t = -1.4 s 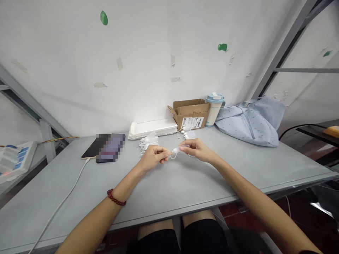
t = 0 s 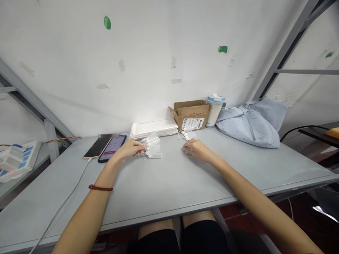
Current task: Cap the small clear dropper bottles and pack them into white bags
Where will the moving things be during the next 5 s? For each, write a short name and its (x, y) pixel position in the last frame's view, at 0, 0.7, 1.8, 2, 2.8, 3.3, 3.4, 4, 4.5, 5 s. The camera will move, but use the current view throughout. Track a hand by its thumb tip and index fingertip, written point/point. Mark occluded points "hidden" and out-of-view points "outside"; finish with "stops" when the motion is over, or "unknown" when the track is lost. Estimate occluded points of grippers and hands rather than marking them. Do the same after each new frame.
small clear dropper bottle: hidden (191, 151) (183, 159) (179, 160) (176, 156) stops
left hand: (148, 148)/(145, 152) (145, 137)/(144, 145) (174, 154)/(175, 159) (173, 151)/(173, 157) (171, 148)/(172, 151) (171, 146)/(173, 151) (171, 147)/(174, 151) (172, 148)/(174, 153) (171, 148)/(172, 155) (172, 149)/(174, 159)
right hand: (187, 152)/(184, 149) (188, 149)/(184, 151) (176, 153)/(175, 156) (174, 159)/(173, 155) (174, 158)/(173, 161) stops

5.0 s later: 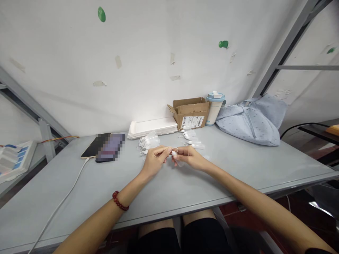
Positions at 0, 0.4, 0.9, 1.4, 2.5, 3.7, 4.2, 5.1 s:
small clear dropper bottle: (176, 155) (178, 152) (177, 151) (178, 151) (177, 151) (153, 143) stops
small clear dropper bottle: hidden hidden hidden hidden hidden (201, 159) (200, 160) (187, 152)
left hand: (171, 148)/(174, 158) (169, 146)/(172, 143) (171, 150)/(174, 146) (169, 148)/(173, 146) (169, 149)/(171, 147) (147, 143)/(144, 148) (145, 149)/(142, 153) (150, 141)/(146, 145)
right hand: (173, 156)/(173, 162) (174, 151)/(175, 159) (175, 150)/(175, 157) (175, 150)/(177, 157) (174, 150)/(174, 157) (184, 151)/(185, 152) (199, 165)/(195, 158) (185, 154)/(183, 154)

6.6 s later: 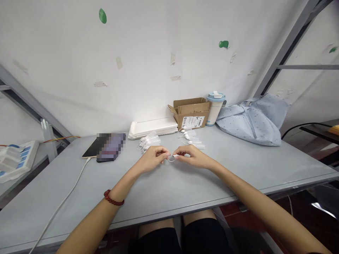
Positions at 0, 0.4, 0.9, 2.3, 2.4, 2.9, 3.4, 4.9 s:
small clear dropper bottle: (180, 157) (179, 157) (180, 159) (175, 150) stops
left hand: (171, 154)/(170, 159) (171, 156)/(170, 160) (171, 157)/(172, 162) (169, 151)/(168, 156) (170, 152)/(168, 157) (170, 154)/(169, 159) (168, 149)/(167, 152) (170, 150)/(168, 155)
right hand: (175, 157)/(173, 160) (175, 158)/(172, 160) (176, 159)/(175, 158) (177, 151)/(176, 149) (177, 151)/(176, 149) (177, 154)/(177, 152) (177, 149)/(177, 147) (177, 150)/(177, 150)

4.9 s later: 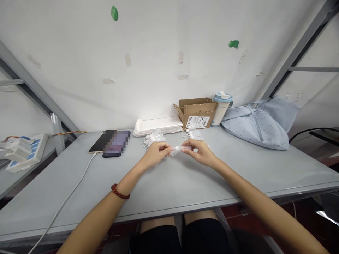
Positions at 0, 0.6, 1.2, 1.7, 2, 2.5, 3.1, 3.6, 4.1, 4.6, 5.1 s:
small clear dropper bottle: (181, 149) (156, 132) (156, 133) (156, 134) (156, 134) hidden hidden hidden hidden hidden hidden
small clear dropper bottle: hidden hidden (199, 144) (199, 144) (200, 147) (199, 148) (200, 149) (189, 148) (185, 149) (183, 150) (183, 150)
left hand: (175, 149)/(173, 154) (149, 132)/(147, 137) (149, 134)/(149, 138) (147, 133)/(148, 135) (149, 134)/(150, 135) (158, 138)/(159, 138) (162, 140)/(164, 141) (171, 146)/(172, 145) (175, 150)/(174, 156) stops
right hand: (182, 149)/(182, 149) (193, 142)/(194, 141) (197, 146)/(195, 143) (198, 146)/(195, 144) (197, 148)/(197, 147) (197, 149)/(196, 152) (198, 152)/(195, 149) (186, 148)/(183, 148) (183, 148)/(180, 150) (181, 152)/(178, 149) (181, 152)/(177, 150)

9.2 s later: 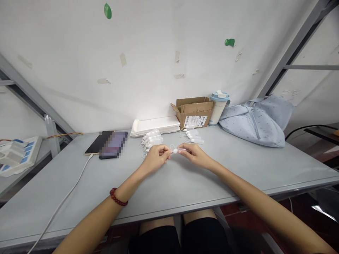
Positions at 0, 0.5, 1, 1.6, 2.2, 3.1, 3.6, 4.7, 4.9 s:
small clear dropper bottle: (179, 150) (172, 143) (154, 133) (154, 136) (154, 135) (154, 135) hidden hidden hidden
small clear dropper bottle: hidden hidden hidden hidden (196, 141) (193, 142) (190, 144) (185, 149) (185, 150)
left hand: (174, 151)/(171, 156) (164, 143)/(162, 147) (149, 135)/(147, 140) (149, 136)/(147, 140) (145, 132)/(144, 136) (150, 136)/(150, 134) (150, 139)/(153, 134) (174, 151)/(175, 155) (175, 151)/(174, 156)
right hand: (178, 151)/(177, 153) (180, 146)/(180, 145) (186, 141)/(185, 140) (188, 142)/(187, 141) (193, 142)/(191, 139) (194, 145)/(192, 144) (189, 146)/(189, 145) (183, 147)/(180, 151) (182, 147)/(180, 152)

